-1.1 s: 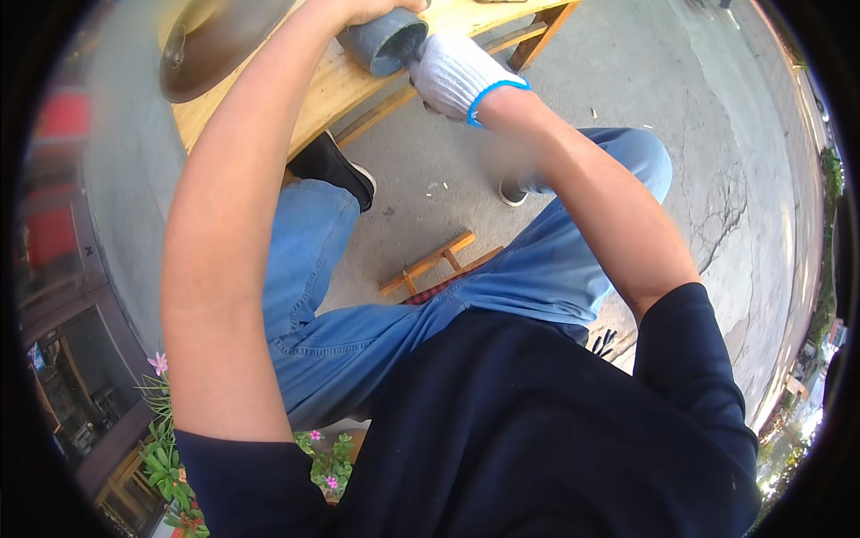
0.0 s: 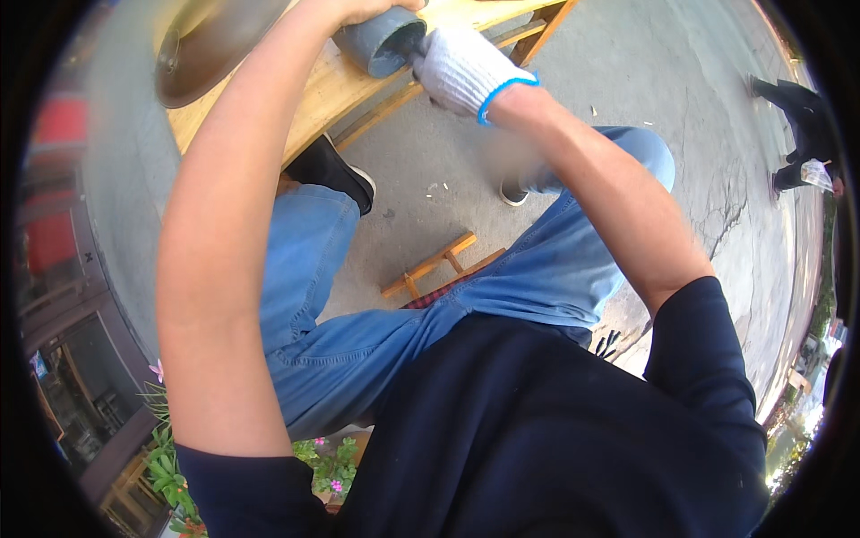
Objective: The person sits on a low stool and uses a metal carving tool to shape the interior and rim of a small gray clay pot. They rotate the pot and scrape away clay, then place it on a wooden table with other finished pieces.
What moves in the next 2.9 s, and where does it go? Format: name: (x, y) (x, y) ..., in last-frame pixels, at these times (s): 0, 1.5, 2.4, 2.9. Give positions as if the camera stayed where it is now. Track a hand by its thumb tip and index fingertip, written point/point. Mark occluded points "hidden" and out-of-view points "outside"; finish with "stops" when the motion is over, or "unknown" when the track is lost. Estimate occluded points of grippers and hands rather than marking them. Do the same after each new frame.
small gray elbow-shaped pot: (379, 39) (307, 47) (259, 95) (243, 73)
long metal carving tool: (410, 50) (550, 31) (344, 31) (289, 35)
left hand: (420, 9)/outside (294, 25)/(238, 33) (236, 78)/(190, 70) (284, 275)/(270, 242)
right hand: (418, 72)/(427, 66) outside (403, 2)/(392, 6) (353, 18)/(359, 45)

